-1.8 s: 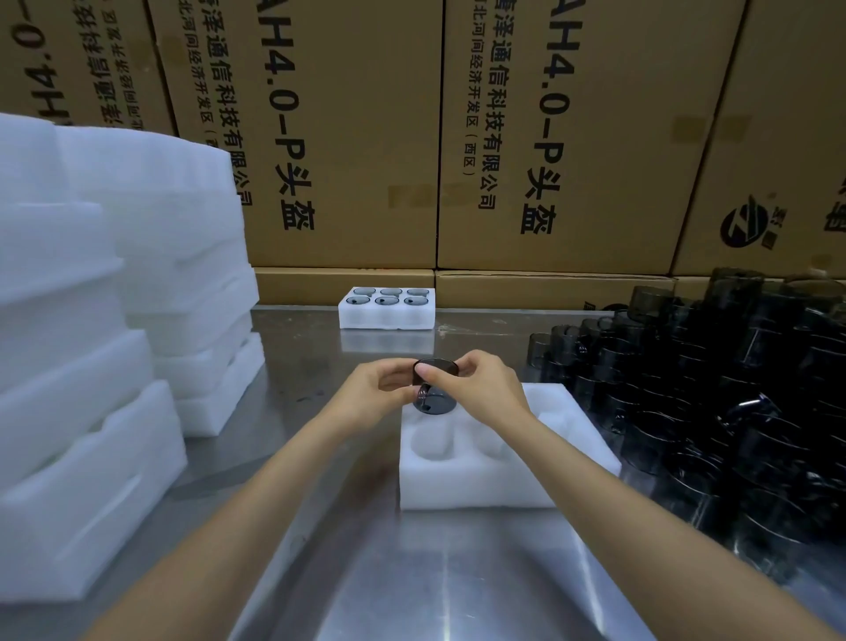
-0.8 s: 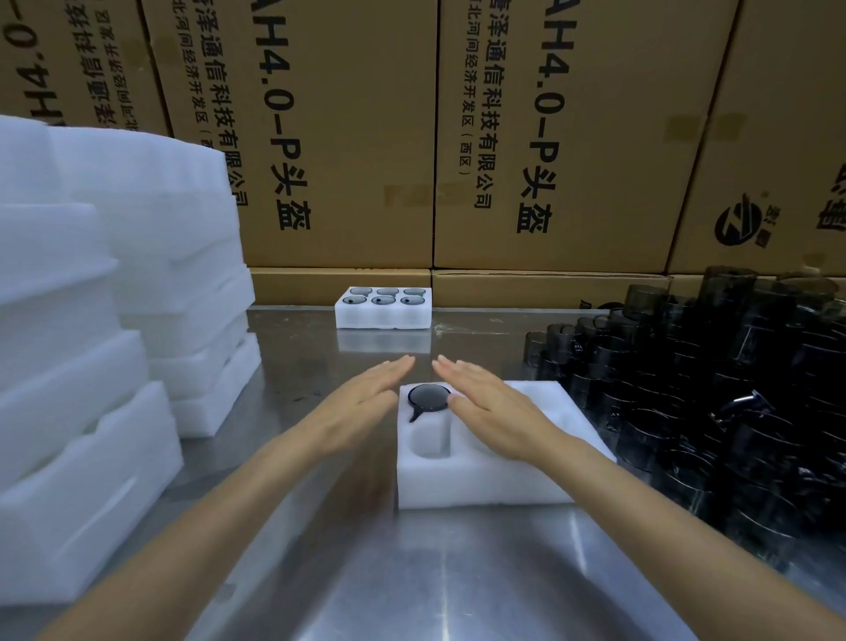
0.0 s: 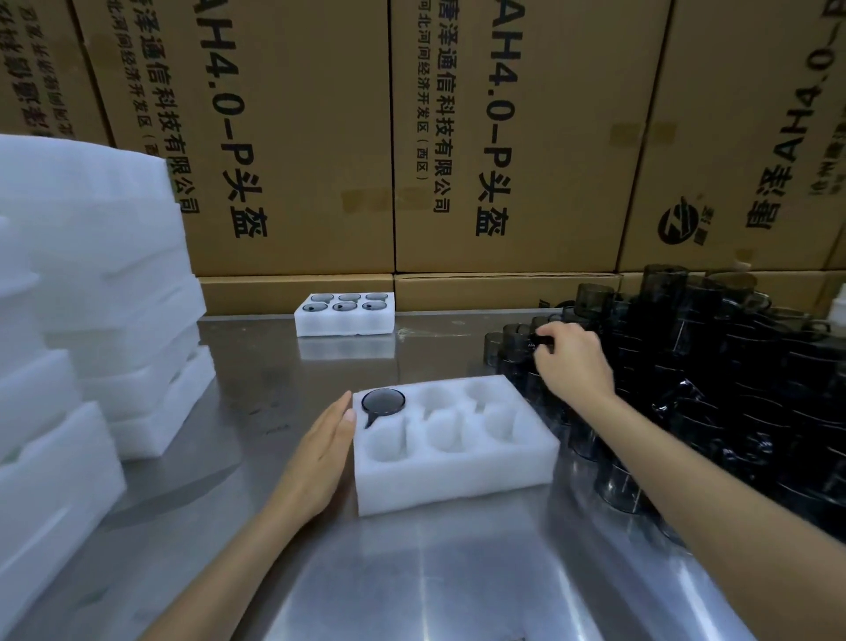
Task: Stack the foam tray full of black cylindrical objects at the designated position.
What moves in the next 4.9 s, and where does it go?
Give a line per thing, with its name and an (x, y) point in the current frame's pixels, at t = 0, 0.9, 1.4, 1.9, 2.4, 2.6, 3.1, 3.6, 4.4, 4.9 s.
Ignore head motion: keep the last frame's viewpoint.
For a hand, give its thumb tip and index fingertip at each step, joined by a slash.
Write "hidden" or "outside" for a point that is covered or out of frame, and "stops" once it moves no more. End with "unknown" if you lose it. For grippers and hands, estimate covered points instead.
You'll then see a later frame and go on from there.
smoky black glass cup: (547, 344) (491, 344) (433, 371) (447, 391) (446, 391) (445, 395) (443, 406) stops
smoky black glass cup: hidden hidden hidden hidden hidden hidden hidden hidden (519, 343) (505, 354)
left hand: (355, 408)/(363, 395) (374, 428)/(375, 392) (380, 390)/(367, 364) (424, 380)/(430, 377) (420, 394)/(425, 384) (415, 398)/(425, 390) (399, 402)/(429, 372) (398, 408)/(430, 396) (399, 420)/(416, 400) (398, 423)/(416, 403)
right hand: (544, 341)/(540, 324) (471, 305)/(478, 334) (448, 376)/(442, 371) (465, 383)/(452, 371) (437, 392)/(444, 369) (433, 394)/(442, 366) (454, 414)/(441, 371) (456, 422)/(438, 394) (519, 340)/(526, 325) (496, 334)/(508, 342)

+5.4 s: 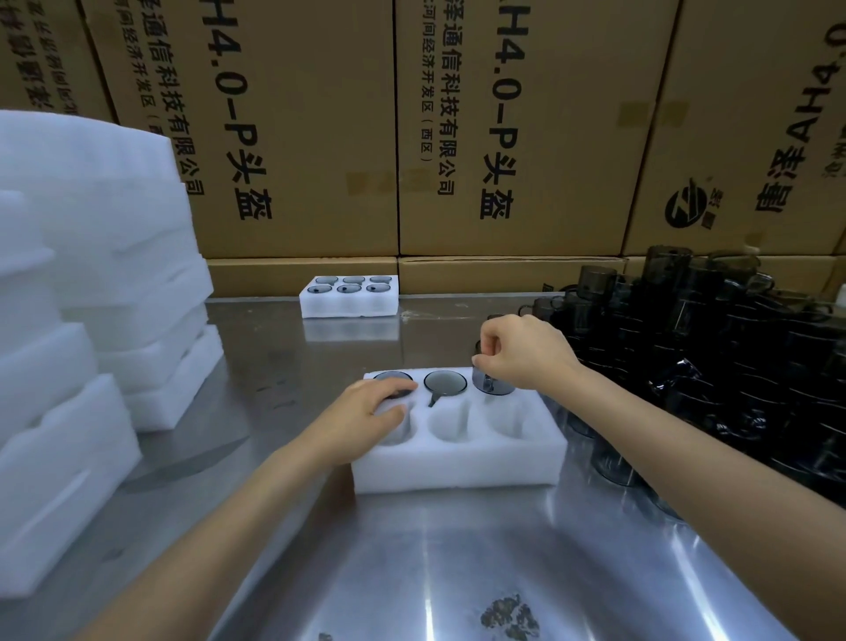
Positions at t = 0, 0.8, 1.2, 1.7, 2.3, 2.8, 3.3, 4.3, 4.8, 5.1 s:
smoky black glass cup: hidden hidden hidden (670, 267) (675, 263) (668, 264) (445, 346) (385, 410) (386, 418) (388, 423)
left hand: (400, 403)/(414, 380) (406, 400)/(418, 387) (468, 379)/(495, 340) (478, 391)/(489, 364) (481, 392)/(488, 389) (479, 393)/(479, 369) (456, 376)/(434, 334) (399, 442)/(390, 385) (395, 468)/(375, 365) (386, 481)/(389, 388)
right hand: (478, 354)/(491, 358) (470, 358)/(489, 365) (516, 379)/(493, 340) (509, 393)/(488, 365) (658, 256)/(663, 243) (673, 254)/(684, 252) (426, 339)/(450, 354) (399, 423)/(397, 422) (403, 442)/(383, 379) (422, 447)/(387, 406)

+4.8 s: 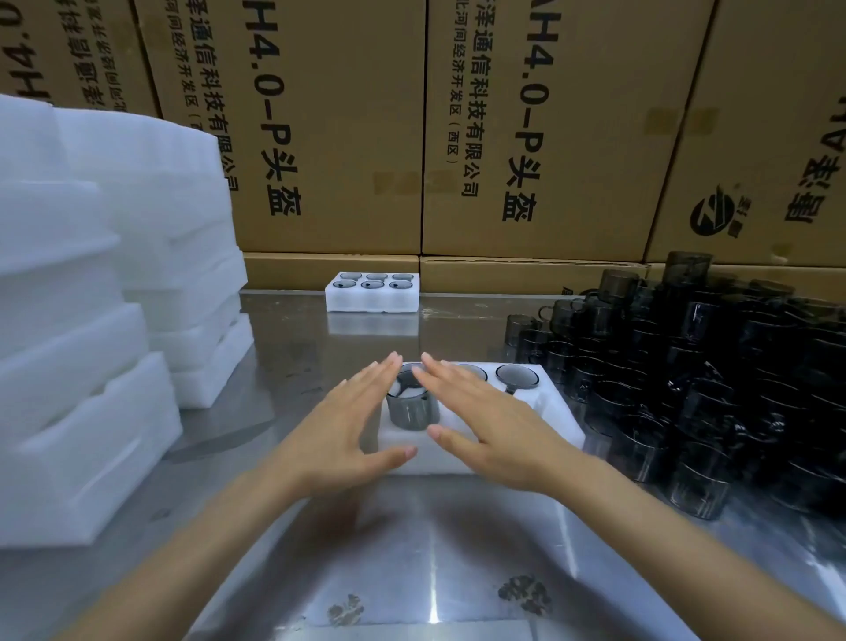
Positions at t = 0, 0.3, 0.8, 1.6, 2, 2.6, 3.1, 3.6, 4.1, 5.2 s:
smoky black glass cup: (412, 403) (414, 408) (417, 407) (433, 407) stops
smoky black glass cup: hidden hidden hidden hidden (714, 346) (620, 308) (485, 392) (477, 389) (482, 398) (482, 410)
left hand: (420, 449)/(404, 353) (411, 461)/(416, 376) (411, 459)/(423, 384) (423, 410)/(422, 367) (423, 416)/(427, 388) (424, 414)/(422, 385) (491, 406)/(493, 353) (502, 410)/(468, 366) (503, 420)/(470, 373) (479, 437)/(476, 381)
right hand: (428, 426)/(411, 366) (445, 433)/(413, 393) (440, 438)/(417, 411) (552, 337)/(543, 322) (681, 346)/(709, 358) (600, 290)/(611, 271) (462, 383)/(464, 374) (492, 356)/(471, 352) (489, 373)/(463, 367) (499, 426)/(477, 388)

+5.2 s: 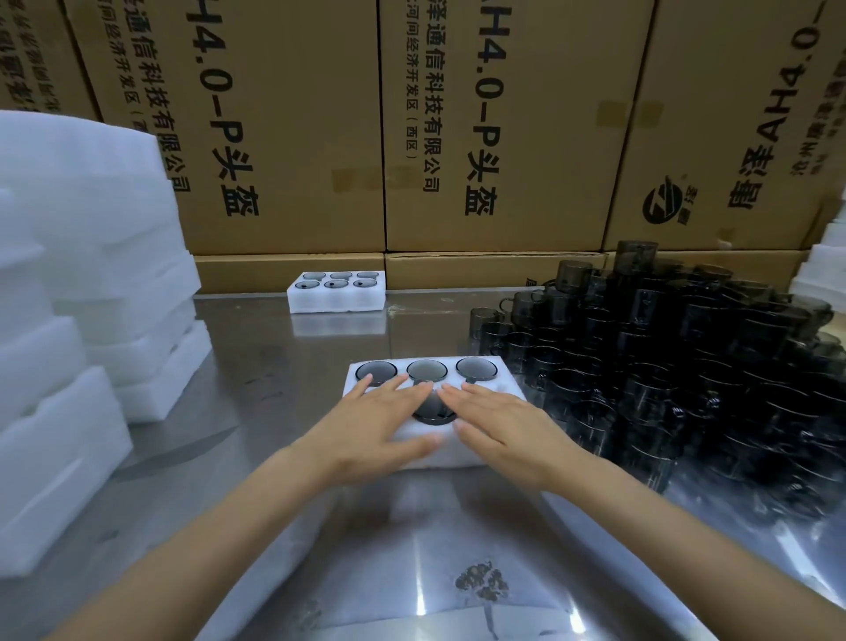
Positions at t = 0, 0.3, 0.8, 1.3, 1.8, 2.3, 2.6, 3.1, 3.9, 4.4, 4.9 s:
white six-slot foam tray: (435, 411) (435, 411) (435, 411) (435, 411) (435, 411) (435, 411) (435, 411) (435, 411) (395, 390) (338, 268) (333, 266)
smoky black glass cup: (377, 373) (377, 373) (377, 373) (377, 373) (377, 373) (377, 373) (377, 373) (377, 373) (344, 354) (304, 248) (310, 250)
smoky black glass cup: (427, 370) (427, 370) (427, 370) (427, 370) (427, 370) (427, 370) (427, 370) (427, 370) (390, 352) (337, 246) (336, 249)
smoky black glass cup: (476, 369) (476, 369) (476, 369) (476, 369) (476, 369) (476, 369) (476, 369) (476, 369) (436, 350) (371, 245) (361, 249)
smoky black glass cup: (380, 407) (380, 407) (380, 407) (380, 407) (380, 407) (380, 407) (380, 407) (380, 407) (335, 380) (299, 258) (303, 256)
smoky black glass cup: (434, 406) (443, 405) (443, 405) (443, 405) (443, 405) (443, 405) hidden hidden (390, 379) (336, 259) (332, 256)
smoky black glass cup: hidden (596, 375) (607, 365) (500, 385) (496, 391) (493, 398) (494, 396) (492, 403) (446, 379) (374, 260) (361, 257)
left hand: (437, 432)/(434, 376) (425, 403)/(423, 375) (422, 403)/(427, 378) (485, 401)/(490, 348) (487, 397)/(490, 353) (485, 410)/(484, 362) (499, 429)/(491, 353) (489, 454)/(489, 380) (354, 429)/(350, 383) (309, 294)/(301, 275) (307, 276)/(293, 266)
right hand: (456, 420)/(435, 384) (577, 374)/(585, 354) (588, 356)/(595, 362) (513, 391)/(510, 389) (510, 401)/(507, 397) (505, 411)/(489, 376) (506, 411)/(496, 352) (490, 436)/(484, 383) (447, 413)/(451, 384) (377, 281)/(382, 263) (368, 276)/(368, 261)

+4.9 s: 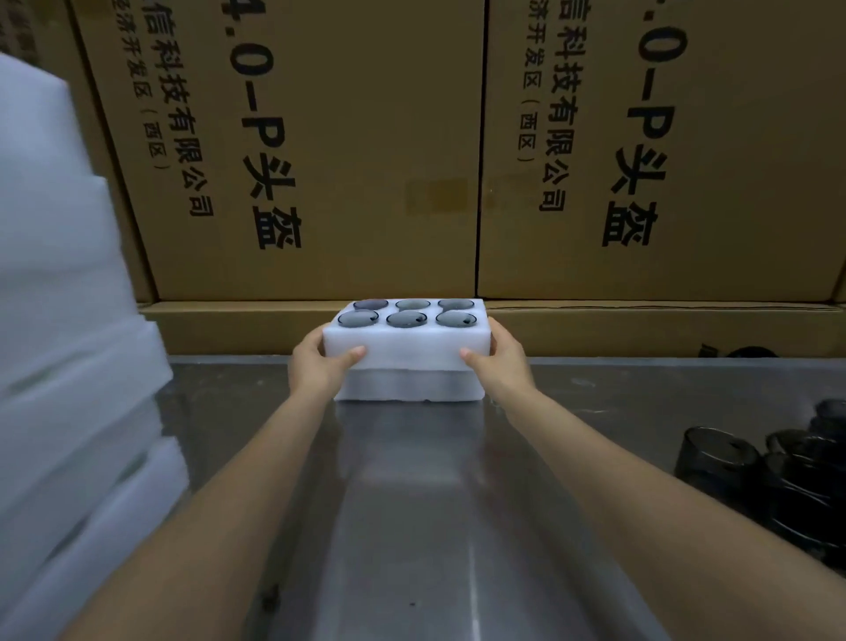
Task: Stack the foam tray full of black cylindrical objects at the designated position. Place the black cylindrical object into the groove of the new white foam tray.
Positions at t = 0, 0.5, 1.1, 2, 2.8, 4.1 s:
left hand: (363, 346)/(342, 328) (355, 348)/(345, 361) (359, 351)/(334, 356) outside unknown
right hand: (466, 350)/(464, 322) (473, 338)/(478, 321) (464, 356)/(480, 350) outside outside unknown

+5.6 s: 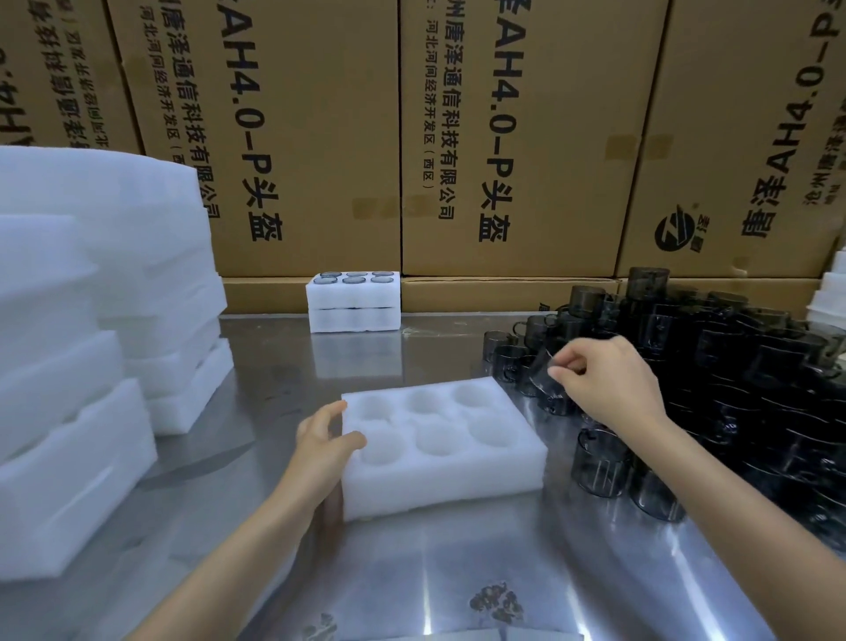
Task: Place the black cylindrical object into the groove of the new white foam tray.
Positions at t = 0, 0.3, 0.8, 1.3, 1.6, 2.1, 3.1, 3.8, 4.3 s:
smoky black glass cup: (550, 373) (482, 378) (488, 390) (426, 358) (399, 365) (373, 391) (375, 396) (374, 406) (371, 406)
left hand: (358, 435)/(349, 399) (431, 399)/(412, 350) (513, 420)/(480, 366) (425, 378)/(392, 374) (415, 393)/(393, 389) (379, 403)/(376, 359) (380, 407)/(366, 358) (365, 434)/(369, 391) (369, 428)/(361, 380)
right hand: (551, 359)/(548, 362) (500, 376)/(500, 382) (458, 406)/(483, 346) (409, 369)/(411, 307) (375, 359)/(397, 329) (368, 390)/(360, 366) (368, 395)/(370, 388) (397, 412)/(380, 391) (495, 388)/(495, 356)

